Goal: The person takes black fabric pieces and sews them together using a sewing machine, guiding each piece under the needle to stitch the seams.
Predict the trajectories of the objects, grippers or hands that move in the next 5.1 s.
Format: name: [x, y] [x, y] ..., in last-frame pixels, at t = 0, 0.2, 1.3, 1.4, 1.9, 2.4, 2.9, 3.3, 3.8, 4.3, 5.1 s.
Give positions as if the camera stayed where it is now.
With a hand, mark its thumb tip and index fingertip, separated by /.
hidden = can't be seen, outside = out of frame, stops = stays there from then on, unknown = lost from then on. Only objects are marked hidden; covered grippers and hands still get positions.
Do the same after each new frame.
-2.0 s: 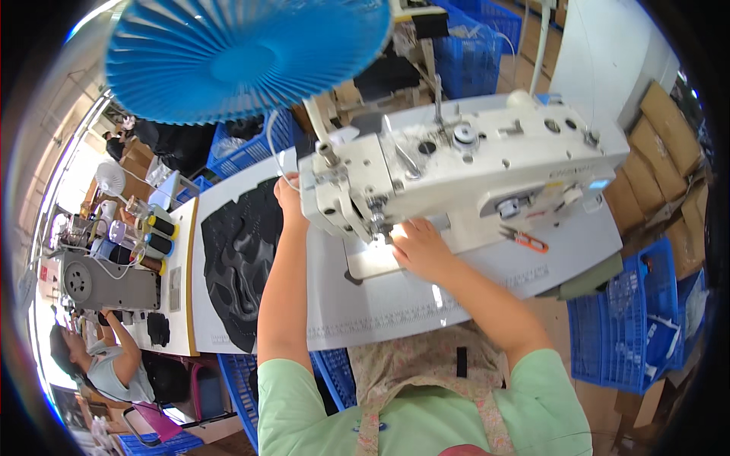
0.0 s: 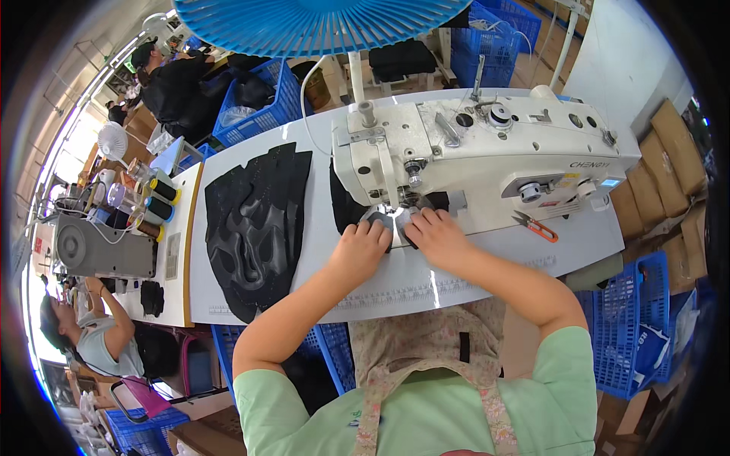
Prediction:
black fabric shoe upper: [351, 209] [352, 212] [346, 211] [346, 210] [346, 209] [346, 209] [345, 207] [344, 208] [341, 201] [337, 195] [334, 194]
left hand: [376, 248]/[377, 238] [378, 249]/[380, 237] [376, 244]/[381, 228] [376, 242]/[382, 227] [378, 241]/[380, 227] [380, 241]/[384, 226] [379, 240]/[383, 225] [379, 239]/[384, 228] [379, 230]/[381, 225] [374, 222]/[373, 222] [369, 211]/[375, 206]
right hand: [420, 238]/[416, 228] [414, 239]/[414, 235] [414, 234]/[408, 225] [416, 234]/[403, 220] [416, 233]/[404, 220] [416, 233]/[405, 221] [416, 231]/[404, 219] [417, 231]/[403, 219] [416, 230]/[403, 219] [418, 229]/[408, 221] [418, 222]/[414, 222]

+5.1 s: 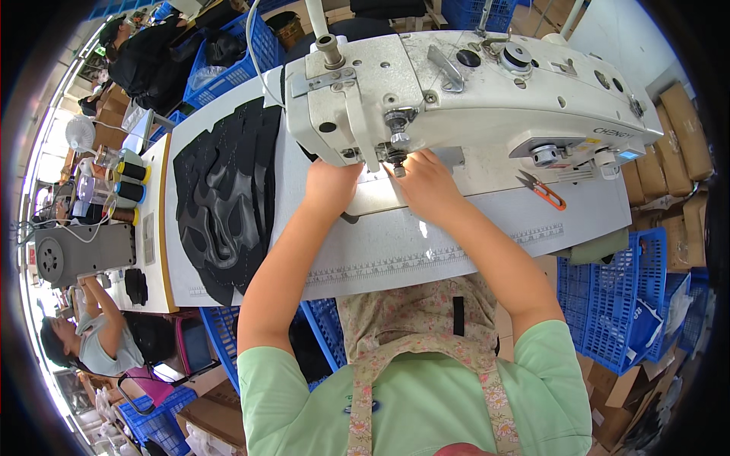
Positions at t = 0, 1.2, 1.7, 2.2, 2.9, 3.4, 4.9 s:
black fabric shoe upper: [308, 152] [287, 133] [268, 162] [289, 175] [252, 342] [260, 329] hidden
black fabric shoe upper: [220, 201] [220, 201] [220, 201] [220, 201] [220, 201] [220, 201] [276, 87]
left hand: [350, 168]/[357, 161] [347, 180]/[351, 174] [329, 229]/[328, 209] [333, 266]/[331, 246] [267, 339]/[265, 334] [259, 339]/[260, 336] [321, 115]/[318, 106]
right hand: [407, 180]/[404, 179] [406, 180]/[404, 175] [402, 176]/[402, 169] [406, 174]/[403, 167] [410, 168]/[395, 153] [412, 172]/[396, 155] [399, 158]/[396, 143]

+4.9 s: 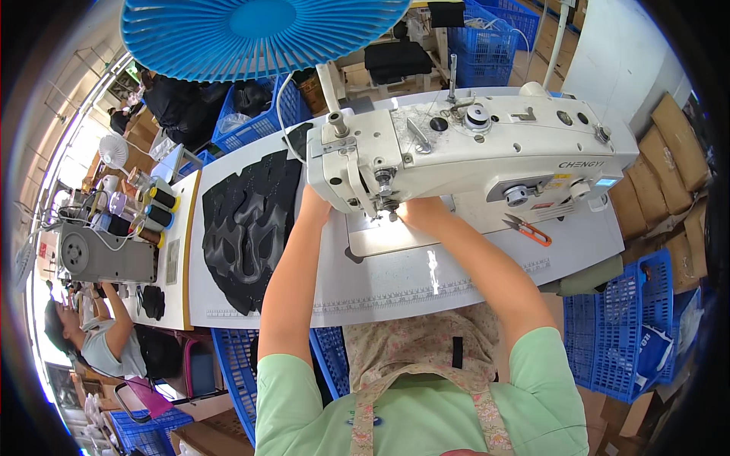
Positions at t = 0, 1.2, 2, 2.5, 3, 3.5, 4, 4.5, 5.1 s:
black fabric shoe upper: [300, 141] [361, 222] [363, 221] [362, 219] [362, 218] [357, 215] hidden hidden hidden
left hand: [336, 168]/[334, 160] [365, 224]/[357, 211] [368, 223]/[362, 210] [368, 222]/[362, 211] [367, 222]/[362, 210] [366, 216]/[361, 203] [363, 214]/[360, 200] [364, 215]/[360, 201] [352, 190]/[349, 175]
right hand: [402, 207]/[401, 195] [406, 234]/[401, 224] [401, 236]/[399, 226] [400, 238]/[400, 227] [399, 240]/[398, 228] [395, 237]/[399, 227] [396, 236]/[397, 220] [394, 236]/[405, 231] [397, 232]/[407, 223]

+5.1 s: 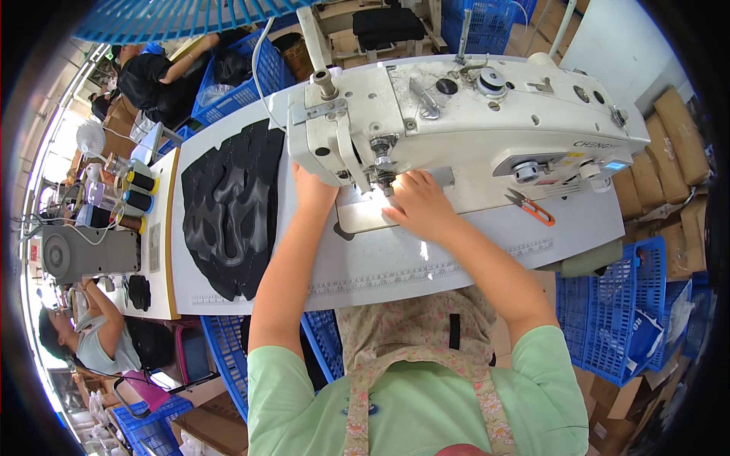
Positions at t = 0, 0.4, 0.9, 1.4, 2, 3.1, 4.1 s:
black fabric shoe upper: hidden [302, 64] [300, 82] [325, 69] [366, 217] [318, 193] [314, 191]
left hand: [335, 164]/[332, 148] [278, 86]/[280, 80] [261, 87]/[264, 78] [288, 153]/[272, 136] [340, 236]/[358, 220] [352, 229]/[360, 211] [353, 222]/[361, 206]
right hand: [386, 210]/[397, 199] [401, 176]/[398, 160] [389, 139]/[390, 124] [410, 130]/[413, 118] [407, 211]/[390, 202] [394, 217]/[389, 206] [393, 212]/[389, 204]

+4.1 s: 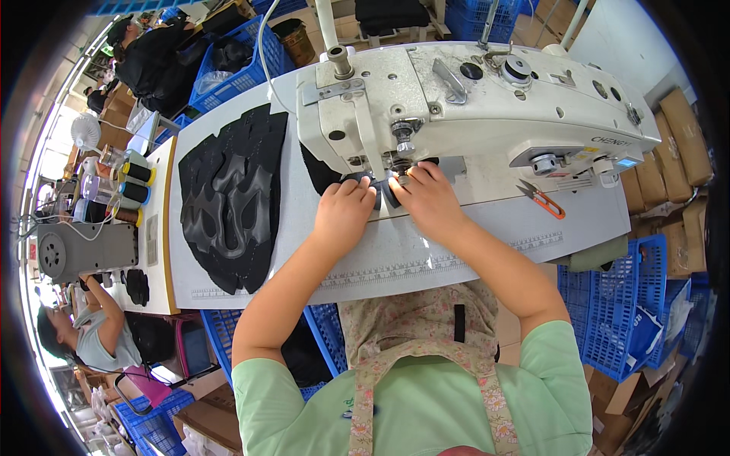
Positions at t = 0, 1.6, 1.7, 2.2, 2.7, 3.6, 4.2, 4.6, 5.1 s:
black fabric shoe upper: [323, 174] [320, 163] [321, 164] [321, 163] [320, 164] [296, 246] [272, 329] [284, 374] [254, 377]
left hand: [363, 208]/[372, 191] [358, 181]/[357, 180] [358, 180]/[356, 181] [356, 179]/[354, 182] [354, 181]/[355, 182] [339, 296]/[336, 276] [293, 340]/[295, 341] [321, 375]/[324, 377] [234, 339]/[228, 336]
right hand: [406, 198]/[401, 190] [409, 191]/[399, 184] [410, 189]/[398, 182] [410, 187]/[399, 179] [410, 189]/[399, 180] [415, 178]/[401, 165] stops

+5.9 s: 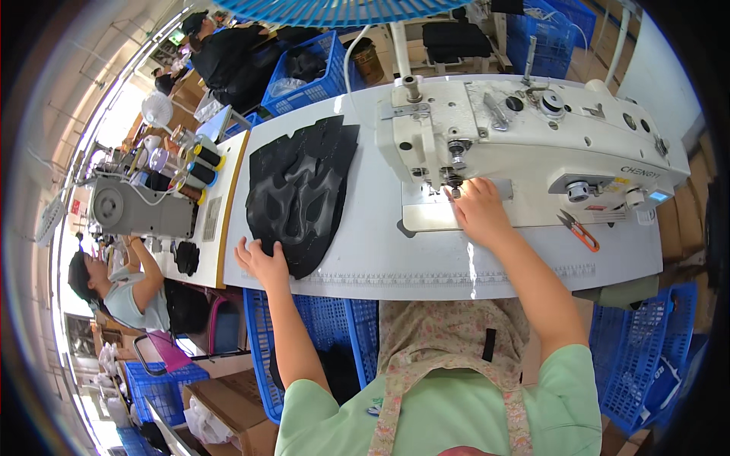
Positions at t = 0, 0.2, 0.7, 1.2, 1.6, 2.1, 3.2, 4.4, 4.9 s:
black fabric shoe upper: [297, 196] [304, 145] [361, 171] [412, 197] [416, 199] [415, 198] [416, 197] [448, 177] [444, 176]
left hand: [277, 241]/[259, 241] [285, 187]/[272, 189] [408, 143]/[412, 135] [415, 198]/[409, 186] [419, 205]/[410, 193] [419, 199]/[414, 187] [424, 201]/[418, 187] [427, 188]/[430, 186] [425, 191]/[426, 188]
right hand: [456, 204]/[456, 198] [459, 204]/[460, 199] [464, 188]/[466, 184] [461, 204]/[466, 201] [457, 216]/[453, 206] [455, 213]/[462, 211] [454, 220]/[454, 208] [451, 212]/[449, 199] [449, 211]/[448, 198]

